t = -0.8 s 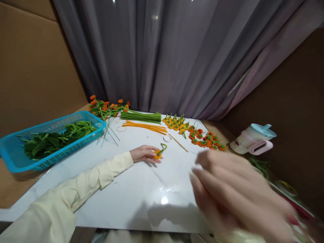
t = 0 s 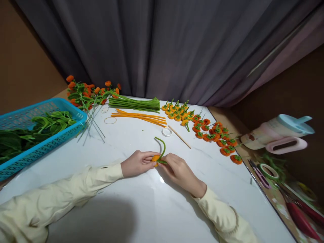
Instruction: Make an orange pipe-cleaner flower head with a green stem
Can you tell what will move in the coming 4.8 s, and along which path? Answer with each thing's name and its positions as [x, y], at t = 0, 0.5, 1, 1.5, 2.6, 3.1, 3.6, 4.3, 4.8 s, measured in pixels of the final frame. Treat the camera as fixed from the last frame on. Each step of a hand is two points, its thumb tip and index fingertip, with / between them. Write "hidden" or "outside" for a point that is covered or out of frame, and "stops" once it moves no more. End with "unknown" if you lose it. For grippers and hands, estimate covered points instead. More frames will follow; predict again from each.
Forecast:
orange pipe-cleaner flower head with green stem: [157, 159] [156, 161] [157, 161] [157, 160] [153, 155] [151, 154] [150, 149] stops
left hand: [157, 165]/[162, 155] [157, 163]/[162, 157] [158, 162]/[161, 155] [158, 163]/[159, 158] [150, 155]/[154, 151] [148, 153]/[154, 149] [146, 149]/[151, 145] stops
right hand: [161, 164]/[161, 166] [162, 165]/[160, 169] [168, 163]/[159, 163] [167, 161]/[166, 161] [179, 158]/[172, 156] [180, 153]/[175, 150] [186, 150]/[181, 144] [177, 150]/[175, 151] [176, 153]/[177, 153]

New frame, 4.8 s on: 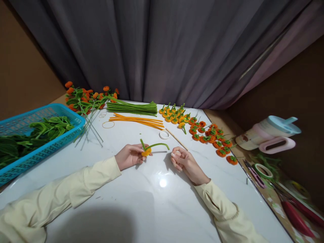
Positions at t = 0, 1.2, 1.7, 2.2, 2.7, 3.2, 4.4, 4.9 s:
thin wooden stick: [177, 140] [172, 131] [200, 119] [192, 115] [205, 101] [165, 149] [158, 153] hidden
left hand: [143, 152]/[149, 147] [148, 155]/[152, 148] [146, 153]/[151, 149] [146, 152]/[150, 149] [145, 152]/[152, 145] [147, 144]/[152, 145] stops
right hand: [172, 155]/[174, 155] [177, 136]/[172, 130] [194, 121]/[190, 122] [190, 119]/[184, 118] [197, 107]/[193, 102] [167, 151]/[161, 139] [162, 152]/[158, 156] [164, 152]/[160, 157]

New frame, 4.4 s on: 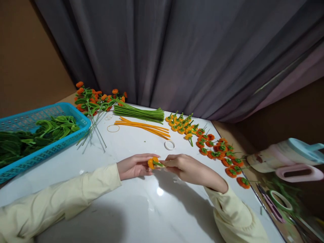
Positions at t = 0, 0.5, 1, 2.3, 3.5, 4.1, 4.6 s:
orange pipe-cleaner flower head with green stem: [153, 163] [153, 161] [153, 161] [151, 158] [150, 159] [148, 160] [147, 157]
thin wooden stick: [163, 168] hidden hidden hidden hidden [172, 179] [173, 178]
left hand: [152, 158]/[159, 156] [152, 156]/[155, 158] [152, 154]/[155, 158] [152, 156]/[151, 153] [149, 164]/[153, 155] [149, 165]/[153, 155] [150, 161]/[152, 153]

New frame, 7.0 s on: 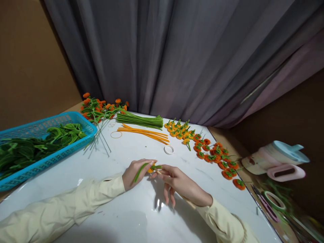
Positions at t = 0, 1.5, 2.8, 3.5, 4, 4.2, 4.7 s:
thin wooden stick: [176, 189] [177, 189] [188, 176] stops
left hand: [152, 163]/[157, 162] [150, 160]/[154, 162] [155, 166]/[158, 170] [157, 167]/[159, 169] [155, 167]/[159, 170] [155, 167]/[159, 170] [156, 168]/[160, 166]
right hand: [157, 174]/[151, 172] [161, 176]/[156, 168] [163, 175]/[161, 177] [161, 174]/[159, 176] [161, 173]/[161, 178] stops

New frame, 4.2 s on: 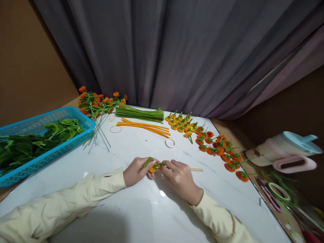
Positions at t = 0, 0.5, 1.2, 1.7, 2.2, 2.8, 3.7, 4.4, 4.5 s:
orange pipe-cleaner flower head with green stem: [153, 167] [155, 166] [154, 167] [154, 167] [154, 167] [151, 160] [153, 166] [152, 171] [153, 169]
thin wooden stick: [189, 169] [189, 169] [190, 172] [190, 171] [189, 176] [178, 166] [181, 164] [177, 162] [177, 162]
left hand: [156, 161]/[160, 164] [157, 162]/[161, 160] [157, 163]/[162, 158] [156, 161]/[162, 159] [155, 162]/[161, 165] [154, 154]/[157, 157] [155, 159]/[158, 162] [160, 162]/[156, 169] [159, 161]/[156, 168]
right hand: [162, 167]/[162, 171] [162, 167]/[163, 170] [162, 167]/[163, 171] [159, 168]/[162, 170] [158, 169]/[162, 173] [166, 164]/[164, 165] [156, 165]/[157, 167] [163, 181]/[159, 181] [165, 178]/[158, 177]

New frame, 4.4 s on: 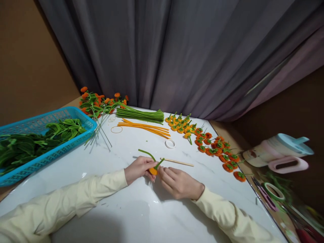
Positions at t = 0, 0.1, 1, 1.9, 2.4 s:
left hand: [161, 162]/[157, 169] [160, 161]/[157, 168] [155, 162]/[161, 162] [152, 170]/[162, 166] [155, 165]/[162, 165]
right hand: [164, 180]/[159, 180] [166, 177]/[159, 177] [163, 170]/[157, 166] [158, 167]/[159, 171] [159, 170]/[158, 172]

